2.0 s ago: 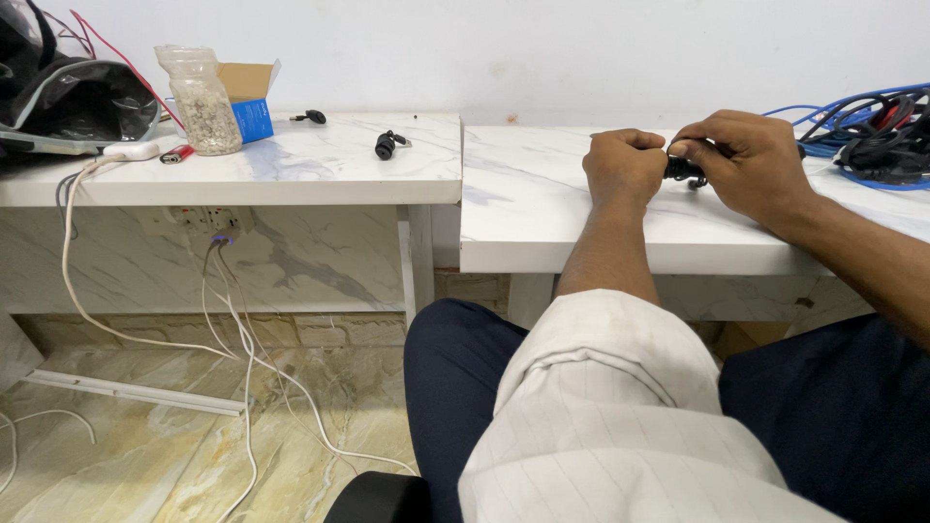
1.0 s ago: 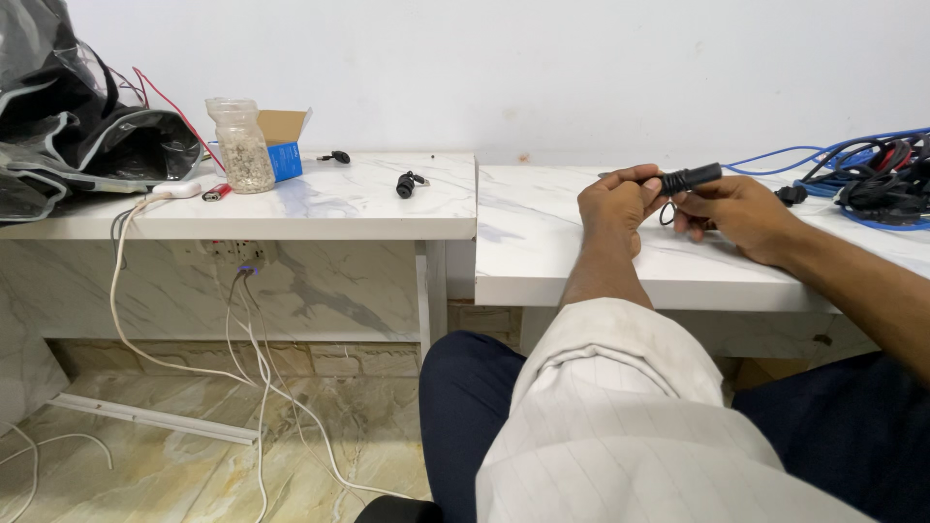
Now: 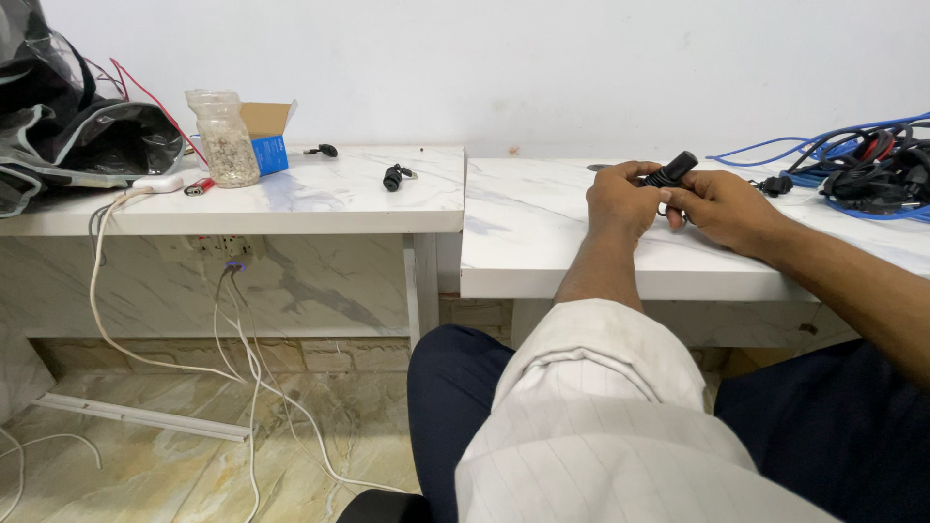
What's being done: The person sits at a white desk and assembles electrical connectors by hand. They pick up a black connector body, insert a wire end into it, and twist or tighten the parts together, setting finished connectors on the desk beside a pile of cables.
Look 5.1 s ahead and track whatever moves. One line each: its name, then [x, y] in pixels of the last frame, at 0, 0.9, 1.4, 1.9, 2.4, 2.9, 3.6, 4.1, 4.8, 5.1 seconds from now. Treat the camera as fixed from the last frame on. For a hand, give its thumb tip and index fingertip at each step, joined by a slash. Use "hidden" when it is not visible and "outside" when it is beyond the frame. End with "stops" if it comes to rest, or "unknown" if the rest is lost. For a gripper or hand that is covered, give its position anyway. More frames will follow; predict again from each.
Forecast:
black cylindrical device with wound USB cable: [663, 176] [651, 174] [647, 180] [654, 191] [669, 209] [683, 184] [646, 183] [681, 206] [666, 178] [660, 178]
left hand: [663, 200]/[659, 176] [661, 190]/[639, 180] [665, 193]/[641, 189] [657, 206]/[635, 197] [647, 210]/[659, 199] [684, 205]/[676, 176] [638, 207]/[631, 190] [656, 212]/[672, 194] [660, 197]/[661, 169] [661, 204]/[653, 168]
right hand: [664, 193]/[672, 223] [661, 192]/[669, 203] [661, 194]/[660, 189] [662, 208]/[671, 195] [679, 193]/[674, 188] [699, 185]/[685, 196] [683, 191]/[678, 206] [702, 179]/[701, 175] [678, 208]/[669, 212] [666, 219]/[659, 211]

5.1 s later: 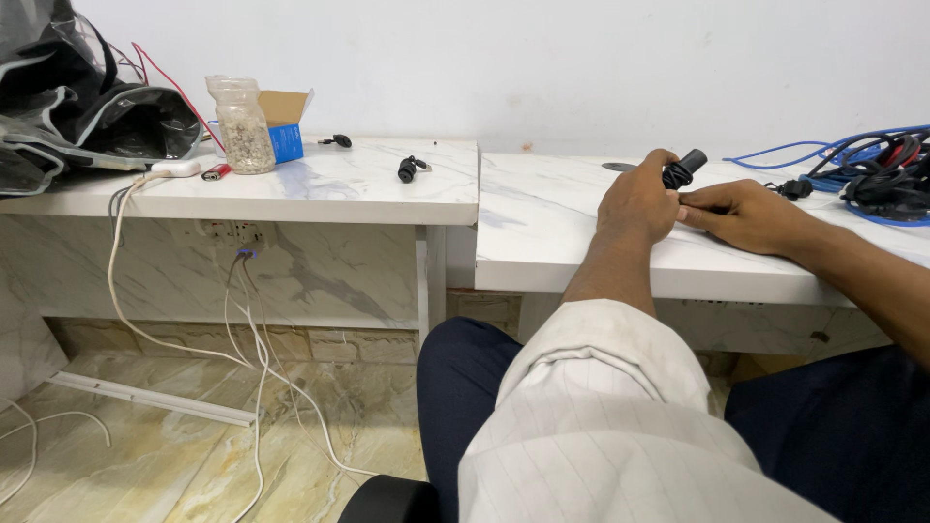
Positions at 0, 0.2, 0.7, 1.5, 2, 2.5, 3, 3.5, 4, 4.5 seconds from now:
black cylindrical device with wound USB cable: [677, 174] [674, 171] [676, 168] [651, 155] [684, 169] [661, 166] [688, 193] [702, 200] [683, 176] [693, 184]
left hand: [678, 200]/[670, 164] [673, 190]/[663, 159] [674, 189]/[660, 159] [653, 183]/[632, 151] [682, 192]/[671, 156] [666, 198]/[647, 178] [672, 192]/[683, 190] [662, 215]/[698, 180] [680, 204]/[675, 165] [674, 208]/[675, 202]
right hand: [681, 216]/[674, 209] [688, 213]/[683, 204] [700, 193]/[687, 184] [698, 197]/[707, 200] [719, 211]/[690, 188] [696, 206]/[682, 204] [696, 183]/[712, 165] [725, 169]/[714, 173] [687, 214]/[679, 219] [693, 201]/[687, 218]

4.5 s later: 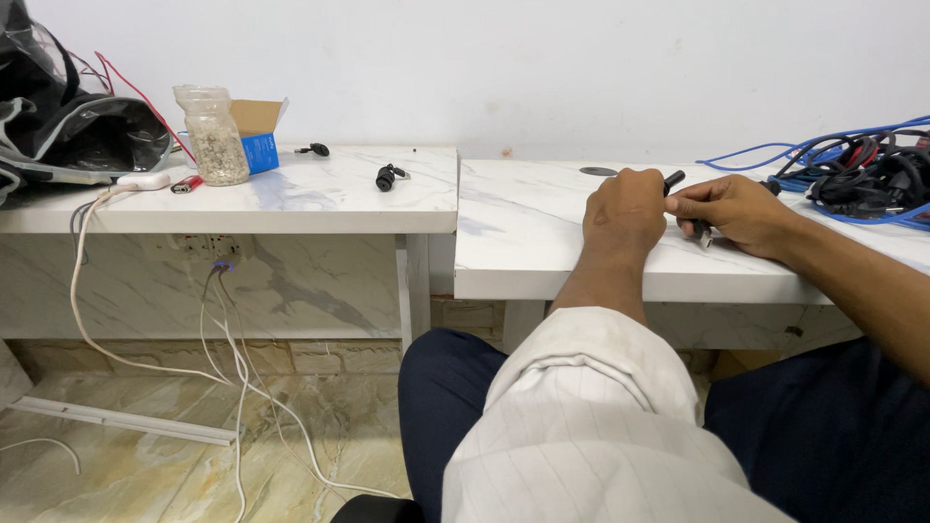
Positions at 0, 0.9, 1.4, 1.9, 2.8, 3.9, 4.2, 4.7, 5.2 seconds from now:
black cylindrical device with wound USB cable: [668, 186] [664, 185] [655, 183] [656, 197] [658, 198] [674, 189] [669, 194] [649, 205] [660, 211]
left hand: [650, 209]/[652, 203] [669, 219]/[655, 188] [656, 212]/[639, 181] [674, 217]/[645, 185] [668, 214]/[654, 202] [682, 179]/[660, 201] [665, 171]/[659, 206] [648, 181]/[640, 194] [683, 203]/[665, 194]
right hand: [669, 202]/[664, 219] [676, 200]/[659, 197] [667, 220]/[654, 196] [671, 215]/[652, 195] [680, 205]/[659, 199] [685, 181]/[673, 195] [688, 177]/[679, 189] [669, 214]/[659, 202] [670, 202]/[660, 209]

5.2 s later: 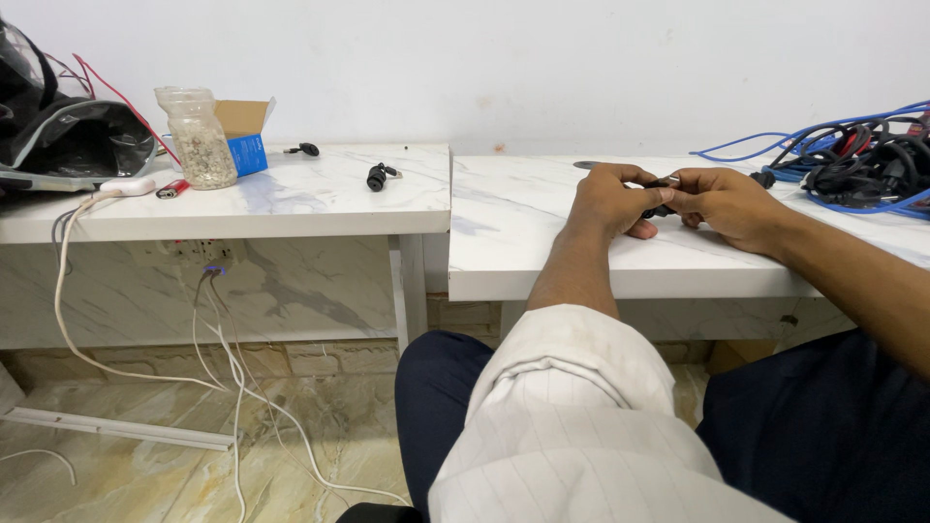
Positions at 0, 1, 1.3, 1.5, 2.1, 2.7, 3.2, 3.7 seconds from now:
left hand: [676, 196]/[658, 188] [650, 195]/[636, 186] [647, 193]/[638, 182] [648, 190]/[639, 185] [646, 189]/[641, 190] [661, 208]/[650, 190] [650, 201]/[646, 197] [660, 209]/[650, 206]
right hand: [663, 195]/[654, 202] [669, 184]/[650, 192] [667, 187]/[661, 195] [663, 191]/[657, 201] [663, 199]/[654, 191] [678, 196]/[673, 199] [674, 207]/[659, 201] [672, 207]/[658, 204]

